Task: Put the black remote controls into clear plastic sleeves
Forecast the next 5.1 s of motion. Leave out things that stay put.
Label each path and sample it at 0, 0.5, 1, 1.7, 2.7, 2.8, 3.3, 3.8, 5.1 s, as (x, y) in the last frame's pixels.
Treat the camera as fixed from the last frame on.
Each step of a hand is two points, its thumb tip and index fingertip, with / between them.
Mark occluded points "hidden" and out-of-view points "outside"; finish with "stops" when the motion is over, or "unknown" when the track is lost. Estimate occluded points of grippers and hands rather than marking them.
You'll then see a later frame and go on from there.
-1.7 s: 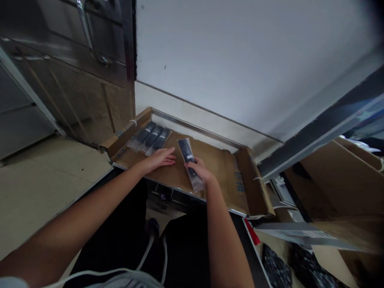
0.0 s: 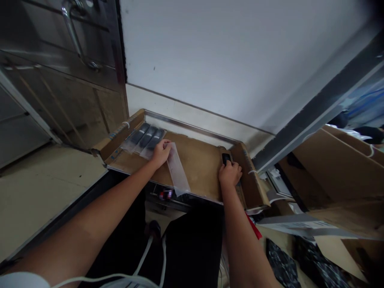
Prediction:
clear plastic sleeve: (178, 170) (178, 169) (177, 170) (179, 165) (189, 162) (191, 161) (190, 160) (195, 154) (185, 151)
clear plastic sleeve: (153, 145) (153, 145) (153, 145) (153, 145) (153, 145) (153, 145) (153, 145) (153, 145) (163, 153)
left hand: (170, 144)/(171, 144) (170, 145)/(170, 141) (170, 146)/(169, 140) (171, 144)/(168, 138) (168, 145)/(170, 141) (169, 145)/(169, 141) (169, 146)/(170, 144) (169, 147)/(171, 145) (167, 152)/(164, 146)
right hand: (225, 165)/(226, 163) (227, 164)/(225, 163) (222, 166)/(221, 166) (185, 165)/(187, 173) (209, 167)/(212, 167) (212, 168)/(215, 168) (207, 167)/(209, 164) (192, 161)/(199, 156) (192, 166)/(193, 159)

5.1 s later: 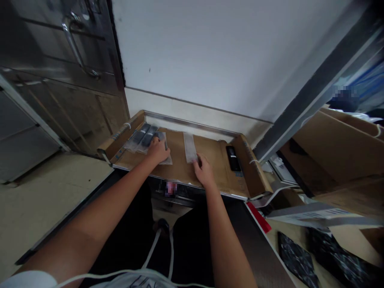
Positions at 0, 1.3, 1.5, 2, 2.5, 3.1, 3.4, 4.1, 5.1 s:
black remote control: (162, 143) (179, 151) (186, 147) (203, 155) (217, 152) (224, 155) stops
clear plastic sleeve: (164, 149) (181, 157) (187, 153) (200, 130) (170, 145) (169, 158) (170, 158) (179, 154) (181, 154)
left hand: (168, 149)/(165, 143) (178, 128)/(182, 141) (184, 121)/(185, 133) (200, 102)/(204, 113) (153, 122)/(155, 129) (160, 134)/(162, 140) (159, 133)/(160, 140) (162, 142)/(163, 138) (165, 136)/(164, 140)
right hand: (193, 160)/(194, 153) (180, 165)/(181, 163) (186, 162)/(186, 159) (197, 162)/(201, 155) (214, 154)/(222, 149) (225, 156)/(224, 155) (201, 153)/(198, 155) (197, 160)/(199, 160) (203, 156)/(205, 157)

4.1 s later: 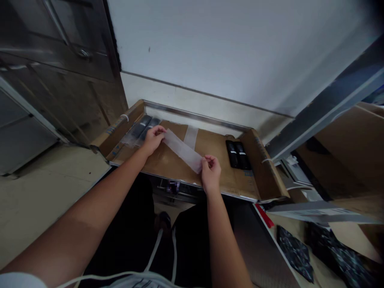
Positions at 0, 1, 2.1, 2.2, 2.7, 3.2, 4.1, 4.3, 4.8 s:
clear plastic sleeve: (190, 140) (190, 140) (190, 140) (190, 140) (190, 140) (190, 140) (182, 141) (180, 143) (177, 142)
clear plastic sleeve: (183, 150) (185, 151) (185, 152) (189, 150) (194, 143) (185, 141) (179, 140) (178, 141) (182, 143)
left hand: (164, 137)/(165, 132) (167, 130)/(166, 134) (161, 126)/(160, 131) (158, 125)/(159, 129) (161, 127)/(162, 131) (162, 129)/(163, 132) (177, 143)/(176, 132) (174, 142)/(176, 133) (159, 137)/(157, 127)
right hand: (203, 158)/(205, 157) (209, 154)/(211, 154) (212, 154)/(213, 156) (216, 154)/(217, 156) (213, 154)/(215, 155) (203, 153)/(207, 151) (187, 143)/(185, 142) (186, 143)/(183, 142) (196, 140)/(194, 142)

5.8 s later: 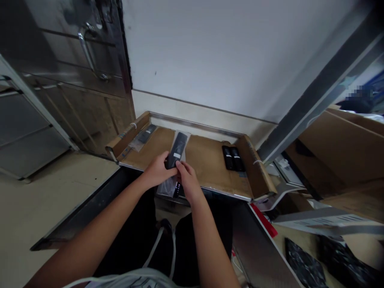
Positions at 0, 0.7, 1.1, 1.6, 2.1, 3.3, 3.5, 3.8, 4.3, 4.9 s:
black remote control: (176, 151) (199, 161) (207, 153) (207, 147) (205, 152) (204, 155) (202, 155) (202, 154) (212, 152) (219, 154)
clear plastic sleeve: (173, 162) (200, 169) (206, 158) (205, 142) (202, 142) (196, 137) (193, 135) (190, 134) (171, 140) (171, 143)
left hand: (179, 169)/(177, 162) (197, 135)/(197, 152) (205, 131)/(203, 137) (211, 126)/(204, 131) (213, 126)/(201, 129) (204, 117)/(191, 122) (200, 113)/(187, 122) (193, 109)/(182, 116) (152, 127)/(153, 137) (154, 132)/(154, 141)
right hand: (176, 163)/(174, 168) (199, 172)/(198, 169) (199, 165)/(204, 163) (196, 156)/(203, 155) (200, 159)/(203, 157) (201, 162)/(205, 156) (198, 161)/(206, 154) (196, 161)/(206, 153) (210, 156)/(219, 150) (219, 156)/(220, 154)

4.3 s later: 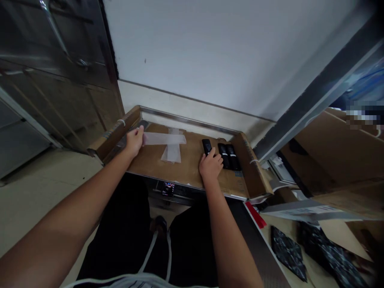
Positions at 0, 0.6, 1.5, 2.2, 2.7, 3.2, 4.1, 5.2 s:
black remote control: (208, 152) (215, 153) stops
clear plastic sleeve: (164, 139) (165, 143) (165, 143) (169, 146) (169, 149) (169, 149) (169, 151) (172, 150)
left hand: (142, 124)/(144, 135) (144, 129)/(145, 139) (144, 128)/(144, 139) (147, 129)/(146, 138) (151, 132)/(149, 140) (152, 133)/(149, 139) (151, 133)/(149, 136) (153, 137)/(151, 134)
right hand: (206, 155)/(214, 148) (215, 154)/(216, 152) (215, 155)/(216, 150) (190, 147)/(191, 147) (191, 146)/(194, 150) (193, 146)/(193, 148) (190, 148)/(192, 149) (196, 152)/(198, 149)

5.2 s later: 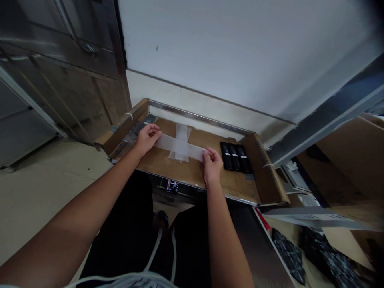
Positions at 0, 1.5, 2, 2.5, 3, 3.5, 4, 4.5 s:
clear plastic sleeve: (181, 148) (184, 145) (191, 149) (193, 150) (199, 180) (191, 182) (190, 182) (193, 185)
left hand: (161, 134)/(158, 130) (155, 135)/(158, 134) (177, 146)/(177, 146) (172, 143)/(175, 144) (164, 173)/(170, 177) (158, 180)/(161, 186) (156, 177)/(158, 183) (154, 173)/(156, 181)
right hand: (206, 152)/(207, 149) (209, 152)/(208, 151) (211, 151)/(209, 151) (213, 151)/(214, 151) (233, 196)/(237, 196) (234, 213)/(236, 213) (233, 209)/(230, 212) (234, 212)/(234, 213)

